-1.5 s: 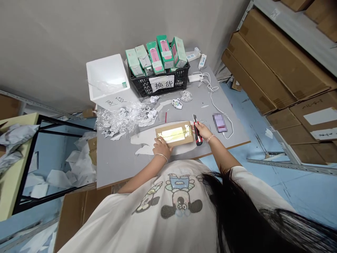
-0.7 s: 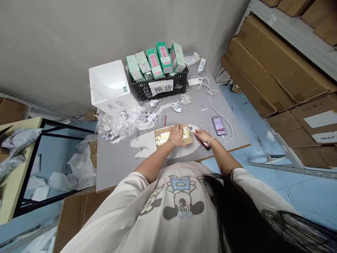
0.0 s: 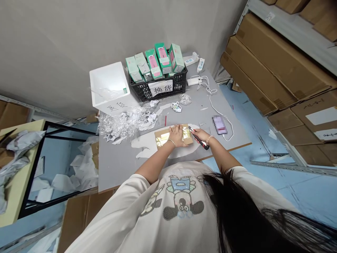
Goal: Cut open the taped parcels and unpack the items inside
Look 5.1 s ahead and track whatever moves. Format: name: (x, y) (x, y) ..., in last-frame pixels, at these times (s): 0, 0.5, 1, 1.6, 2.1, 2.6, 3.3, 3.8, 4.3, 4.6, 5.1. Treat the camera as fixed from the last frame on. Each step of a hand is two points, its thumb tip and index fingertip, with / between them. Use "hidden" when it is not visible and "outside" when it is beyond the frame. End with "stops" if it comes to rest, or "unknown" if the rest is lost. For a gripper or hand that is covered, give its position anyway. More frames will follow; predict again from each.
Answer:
red and black utility knife: (200, 140) (203, 141) (202, 144) (205, 148) (202, 151) (208, 140) (208, 141) (208, 141) (208, 141) (208, 141) (205, 137)
left hand: (188, 147)/(182, 125) (188, 147)/(183, 126) (187, 149)/(184, 127) (186, 150)/(185, 127) (186, 149)/(184, 127) (191, 144)/(181, 126) (154, 135)/(160, 133) (158, 137)/(165, 143) (161, 137)/(161, 135) (165, 141)/(163, 139) (189, 141)/(183, 125)
right hand: (191, 131)/(193, 134) (191, 136)/(196, 138) (192, 138)/(196, 142) (194, 143)/(199, 146) (195, 144)/(198, 148) (206, 140)/(207, 137) (189, 122)/(189, 128) (192, 134)/(189, 140) (191, 134)/(188, 133) (192, 135)/(191, 134) (205, 140)/(205, 136)

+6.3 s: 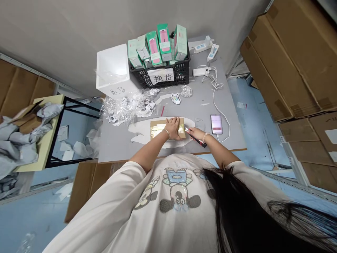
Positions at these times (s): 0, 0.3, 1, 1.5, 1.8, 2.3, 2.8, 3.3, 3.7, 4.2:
red and black utility knife: (196, 137) (200, 143) (169, 130) (160, 131) (179, 129) (198, 133) (189, 131) (180, 130) (170, 119) (189, 131)
left hand: (183, 139)/(181, 119) (183, 140)/(181, 119) (157, 139)/(156, 132) (156, 140)/(157, 133) (156, 140)/(157, 133) (166, 134)/(160, 126) (167, 126)/(161, 131) (166, 129)/(165, 134) (176, 137)/(175, 139) (164, 127)/(157, 125)
right hand: (184, 132)/(188, 134) (187, 137)/(192, 140) (163, 129)/(165, 128) (160, 131)/(160, 130) (174, 130)/(173, 129) (195, 132)/(197, 133) unknown

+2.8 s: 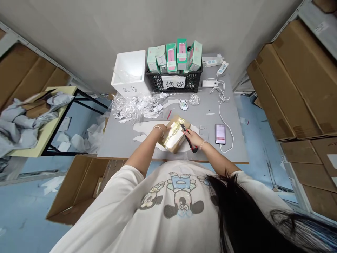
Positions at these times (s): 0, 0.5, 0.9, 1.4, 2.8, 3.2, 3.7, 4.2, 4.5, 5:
red and black utility knife: (197, 136) (188, 134) (180, 123) (197, 137) (200, 139) (199, 137) (199, 137) (200, 138) (199, 141) (200, 146)
left hand: (173, 130)/(166, 133) (173, 132)/(170, 137) (181, 141)/(179, 143) (170, 129)/(164, 127) (187, 141)/(185, 120) stops

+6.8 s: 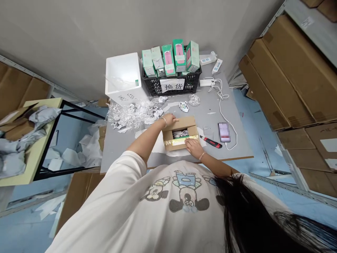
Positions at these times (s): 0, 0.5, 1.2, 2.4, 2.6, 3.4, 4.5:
taped brown cardboard parcel: (181, 134) (179, 132) (179, 138) (180, 138) (179, 138) (178, 136) (179, 118)
green and white product box: hidden (180, 141) (180, 141) (179, 142) (181, 141) (175, 137) (181, 120)
left hand: (179, 122)/(174, 124) (172, 129)/(173, 119) (169, 139)/(175, 131) (174, 154)/(169, 148) (174, 155)/(169, 148) (172, 155)/(170, 150) (171, 136)/(170, 135)
right hand: (186, 148)/(184, 142) (186, 147)/(184, 144) (188, 141)/(185, 142) (188, 143)/(184, 137) (194, 142)/(187, 136) (183, 140)/(177, 128) (182, 128)/(185, 111)

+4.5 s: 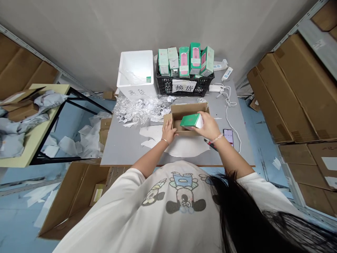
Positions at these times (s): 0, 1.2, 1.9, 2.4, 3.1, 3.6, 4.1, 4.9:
taped brown cardboard parcel: (189, 119) (195, 125) stops
green and white product box: (192, 122) (197, 147) (194, 150) (193, 149) (195, 151) (196, 150) (193, 151) (196, 152)
cream-colored bottle: hidden hidden hidden hidden (197, 153) (198, 152) (212, 149) (212, 141)
left hand: (177, 136)/(176, 135) (198, 155)/(200, 141) (186, 145)/(186, 144) unknown
right hand: (192, 129)/(197, 113) (197, 153)/(203, 139) (194, 158)/(198, 146) (199, 149)/(200, 150) (201, 153)/(201, 149) (198, 157)/(199, 150) (221, 147)/(224, 146) (226, 136)/(220, 139)

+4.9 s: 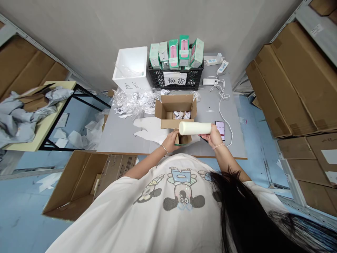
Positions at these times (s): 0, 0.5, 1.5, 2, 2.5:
cream-colored bottle: (196, 129) (190, 138) hidden hidden hidden
left hand: (181, 147)/(181, 132) (181, 148)/(183, 135) (181, 149)/(170, 131) (180, 148)/(179, 142) (179, 147)/(176, 141)
right hand: (210, 123)/(205, 126) (198, 143)/(194, 128) (186, 141)/(186, 134) (188, 133)/(184, 131) (182, 145)/(180, 144)

